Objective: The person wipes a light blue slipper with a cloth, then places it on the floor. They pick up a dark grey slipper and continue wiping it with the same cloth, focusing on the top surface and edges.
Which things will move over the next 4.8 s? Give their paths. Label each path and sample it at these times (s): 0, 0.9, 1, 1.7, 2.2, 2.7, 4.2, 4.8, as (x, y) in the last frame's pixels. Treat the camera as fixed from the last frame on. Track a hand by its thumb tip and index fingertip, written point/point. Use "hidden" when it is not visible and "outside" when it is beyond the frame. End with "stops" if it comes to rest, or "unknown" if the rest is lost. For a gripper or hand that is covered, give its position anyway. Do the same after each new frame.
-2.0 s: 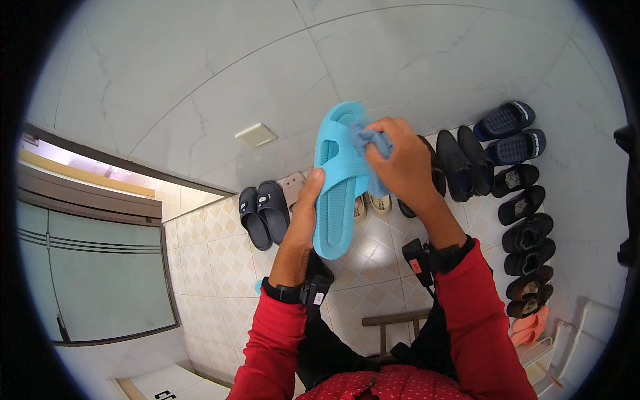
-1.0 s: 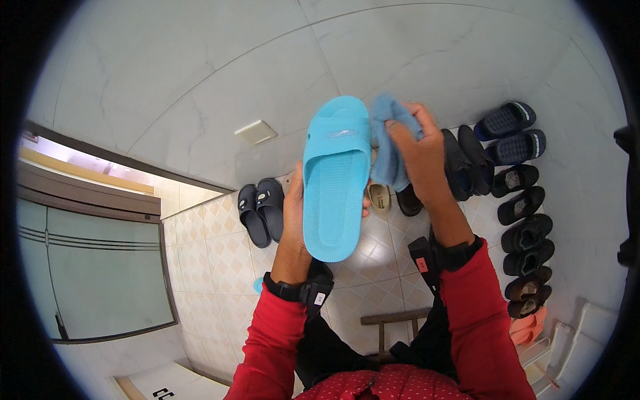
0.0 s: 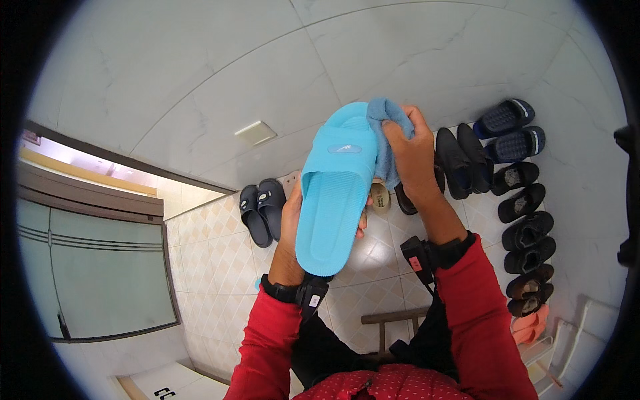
light blue slipper: (336, 186) (342, 176) (345, 177) (352, 184) (330, 176) (324, 172) (308, 173) (312, 166)
blue cloth: (386, 130) (382, 156) (382, 148) (407, 116) (374, 138) (365, 159) (341, 187) (329, 193)
left hand: (303, 172)/(359, 172) (308, 167)/(360, 166) (311, 166)/(363, 165) (314, 171)/(374, 172) (299, 163)/(354, 159) (279, 159)/(327, 150) (265, 163)/(304, 151) (282, 161)/(320, 154)
right hand: (387, 121)/(388, 113) (373, 157)/(381, 144) (376, 145)/(386, 133) (406, 103)/(406, 103) (372, 127)/(371, 128) (356, 146)/(354, 146) (339, 187)/(335, 177) (330, 201)/(322, 184)

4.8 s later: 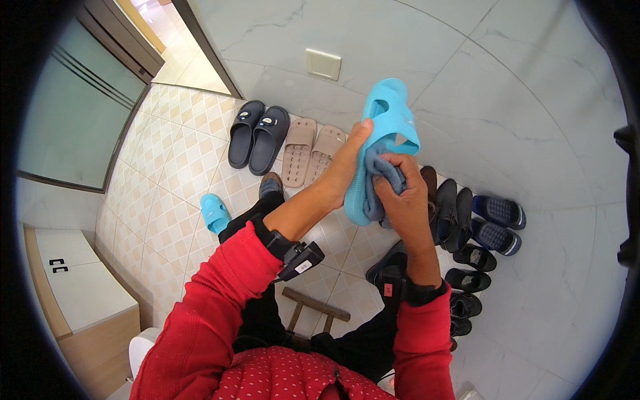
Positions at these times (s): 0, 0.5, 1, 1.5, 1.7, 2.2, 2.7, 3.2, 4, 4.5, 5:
light blue slipper: (380, 140) (387, 141) (388, 141) (383, 146) (376, 140) (366, 132) (369, 143) (379, 141) (388, 158) (394, 163) (390, 157)
blue cloth: (381, 175) (390, 173) (391, 171) (382, 174) (377, 188) (354, 193) (408, 186) (421, 185) (438, 168) (443, 172) (436, 185)
left hand: (363, 115)/(389, 134) (376, 125)/(389, 137) (382, 128)/(392, 137) (372, 127)/(387, 141) (360, 115)/(378, 130) (350, 109)/(368, 124) (347, 103)/(378, 121) (356, 105)/(388, 125) (366, 124)/(405, 162) (369, 128)/(407, 168) (377, 134)/(392, 156)
right hand: (376, 182)/(381, 162) (384, 169)/(391, 152) (389, 165)/(401, 145) (385, 178)/(389, 146) (389, 193)/(377, 159) (364, 210)/(346, 199) (419, 179)/(415, 163) (425, 176)/(430, 160) (440, 160)/(446, 148) (447, 164)/(449, 151) (439, 177)/(441, 159)

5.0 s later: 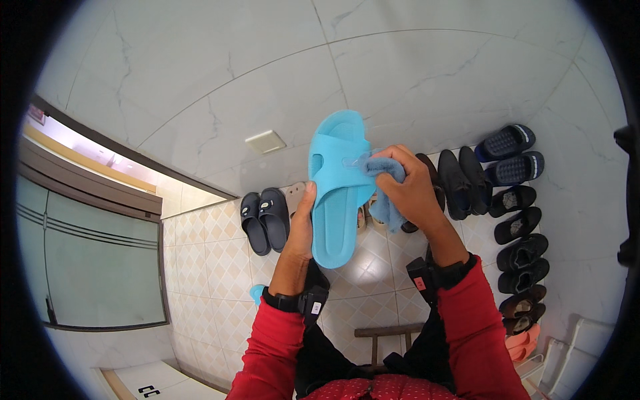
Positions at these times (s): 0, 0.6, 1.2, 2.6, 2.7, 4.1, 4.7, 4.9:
light blue slipper: (337, 188) (345, 189) (352, 186) (344, 198) (342, 198) (337, 196) (332, 194) (327, 191)
blue cloth: (385, 185) (382, 174) (371, 181) (378, 169) (367, 181) (385, 171) (379, 178) (390, 177)
left hand: (309, 182)/(345, 183) (338, 189)/(341, 175) (357, 205)/(342, 175) (333, 188)/(349, 187) (332, 187)/(348, 186) (315, 179)/(343, 191) (299, 177)/(352, 178) (296, 177)/(350, 175)
right hand: (382, 177)/(375, 161) (381, 172)/(377, 157) (371, 179)/(366, 163) (379, 166)/(374, 149) (374, 173)/(367, 157) (378, 174)/(375, 159) (377, 168)/(372, 159) (386, 162)/(381, 152)

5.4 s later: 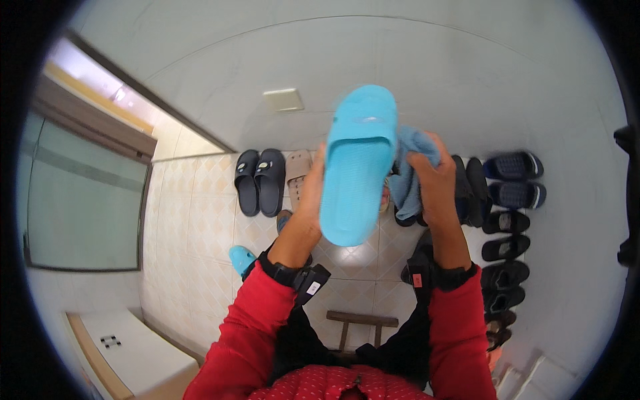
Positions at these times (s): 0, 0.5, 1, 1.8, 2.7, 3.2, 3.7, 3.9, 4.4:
light blue slipper: (358, 165) (315, 143) (215, 227) (248, 290) (234, 256) stops
blue cloth: (410, 168) (410, 183) (398, 190) (371, 209) (353, 214) (350, 218) (345, 217) (350, 201) (428, 159)
dark grey slipper with cartoon badge: (247, 182) (247, 182) (247, 182) (247, 182) (247, 182) (248, 178) (225, 157) (218, 147) (289, 132)
left hand: (321, 139)/(374, 150) (315, 135)/(316, 113) (220, 229)/(216, 222) (247, 289)/(241, 290) (247, 195)/(246, 190) (239, 177)/(247, 175) (207, 168)/(215, 160) (197, 158)/(210, 143) (353, 158)/(345, 125)
right hand: (409, 157)/(406, 139) (407, 169)/(401, 154) (395, 176)/(391, 162) (369, 200)/(364, 189) (358, 209)/(347, 196) (359, 222)/(345, 209) (351, 220)/(340, 206) (354, 198)/(346, 186) (439, 143)/(436, 130)

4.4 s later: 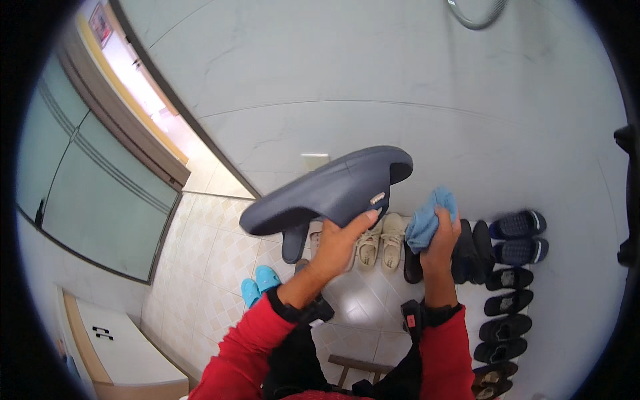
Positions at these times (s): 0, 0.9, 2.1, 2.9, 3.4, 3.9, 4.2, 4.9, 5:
blue cloth: (429, 218) (384, 212) (422, 202) (418, 195) (442, 202) (394, 220) (408, 212) (411, 209) (406, 209)
dark grey slipper with cartoon badge: (330, 190) (352, 240) (357, 231) (366, 221) (379, 212) (359, 204) (364, 208) (358, 224) (356, 226)
left hand: (372, 212)/(369, 189) (399, 251)/(398, 235) (393, 250)/(393, 235) (385, 239)/(381, 219) (362, 216)/(379, 204) (377, 214)/(378, 197) (387, 226)/(385, 208) (401, 241)/(399, 228) (401, 243)/(399, 227)
right hand: (438, 205)/(437, 195) (392, 217)/(396, 199) (419, 198)/(428, 188) (417, 193)/(428, 183) (441, 195)/(443, 190) (396, 216)/(404, 202) (409, 212)/(414, 199) (409, 206)/(414, 191) (402, 210)/(407, 195)

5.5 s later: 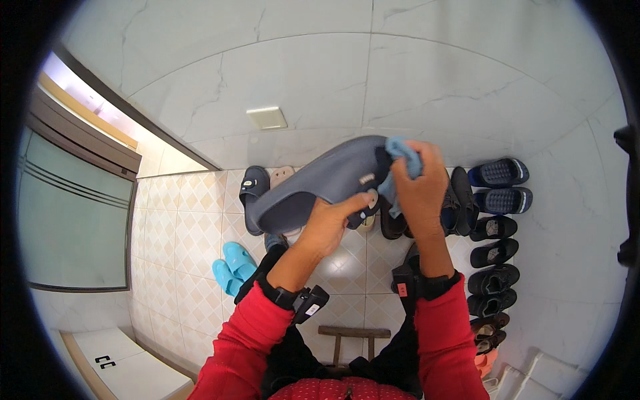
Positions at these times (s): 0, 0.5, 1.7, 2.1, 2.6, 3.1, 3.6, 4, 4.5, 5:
blue cloth: (399, 168) (395, 167) (414, 165) (405, 165) (339, 214) (385, 179) (427, 165) (424, 168) (382, 184) (368, 189)
dark grey slipper with cartoon badge: (325, 185) (332, 173) (332, 185) (346, 170) (313, 154) (351, 168) (357, 185) (345, 189) (331, 199) (361, 221)
left hand: (366, 196)/(361, 174) (326, 165)/(341, 156) (376, 203)/(370, 179) (335, 169)/(343, 160) (282, 151)/(301, 140) (325, 164)/(339, 157) (368, 192)/(370, 179) (383, 207)/(379, 184) (389, 241)/(377, 233) (383, 281)/(375, 269)
right hand: (397, 162)/(403, 146) (392, 160)/(400, 147) (416, 155)/(423, 142) (404, 156)/(413, 142) (344, 209)/(347, 192) (385, 171)/(392, 157) (431, 153)/(437, 144) (425, 156)/(431, 147) (381, 182)/(380, 169) (363, 186)/(362, 171)

